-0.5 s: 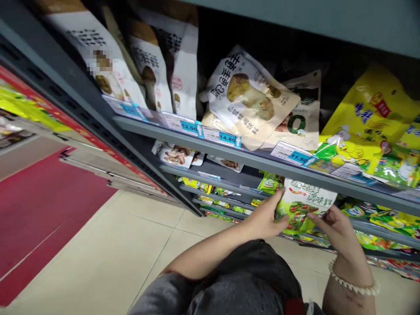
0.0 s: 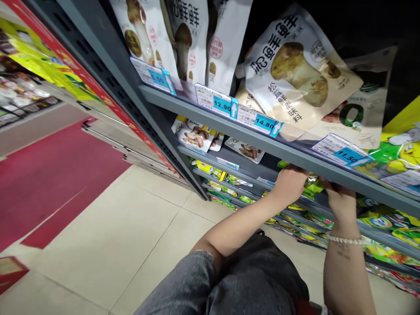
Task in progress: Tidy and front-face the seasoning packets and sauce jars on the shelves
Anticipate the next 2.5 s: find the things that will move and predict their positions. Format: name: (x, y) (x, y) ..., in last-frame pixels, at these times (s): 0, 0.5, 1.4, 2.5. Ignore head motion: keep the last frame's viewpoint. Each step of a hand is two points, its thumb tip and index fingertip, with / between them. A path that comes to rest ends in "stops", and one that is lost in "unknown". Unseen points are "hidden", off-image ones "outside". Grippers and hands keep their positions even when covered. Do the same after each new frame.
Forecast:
green and white seasoning packet: (312, 186) (301, 178) (297, 179) (287, 175)
left hand: (298, 179)/(305, 175) (295, 182)/(289, 174) (297, 204)/(292, 182) (187, 231)/(203, 222)

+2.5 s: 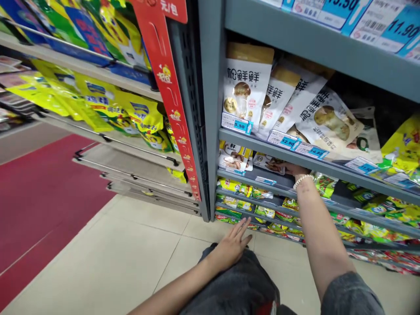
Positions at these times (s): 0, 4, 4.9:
white mushroom seasoning packet: (270, 164) hidden (248, 162)
right hand: (276, 164)/(278, 163) (350, 202)/(345, 189) unknown

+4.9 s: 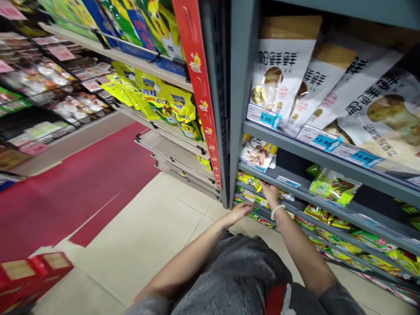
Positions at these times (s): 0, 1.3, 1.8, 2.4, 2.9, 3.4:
flat yellow chicken bouillon packet: hidden (318, 262) (335, 258) (299, 244) (291, 230) (294, 228)
yellow-green spouted bouillon pouches: hidden hidden hidden (258, 189) (259, 190) (260, 197)
left hand: (255, 208)/(255, 206) (258, 179)/(252, 174) (255, 178)/(251, 172) (269, 190)/(266, 185) (277, 199)/(264, 184) (261, 202)/(254, 200)

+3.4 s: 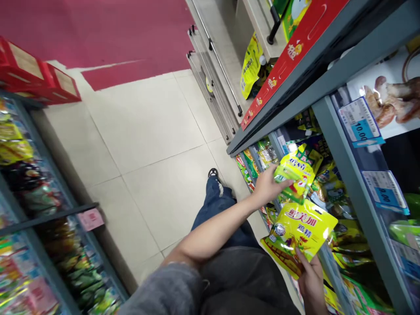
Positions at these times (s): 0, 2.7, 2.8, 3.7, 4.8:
yellow-green spouted bouillon pouches: (295, 176) (246, 164) (249, 149) (267, 219) (310, 182)
yellow-green spouted bouillon pouch: hidden hidden (306, 146) (285, 199) (325, 175)
left hand: (293, 182)/(282, 172) (246, 171)/(240, 167) (247, 161)/(241, 155) (263, 241)/(264, 199) (243, 163)/(242, 164)

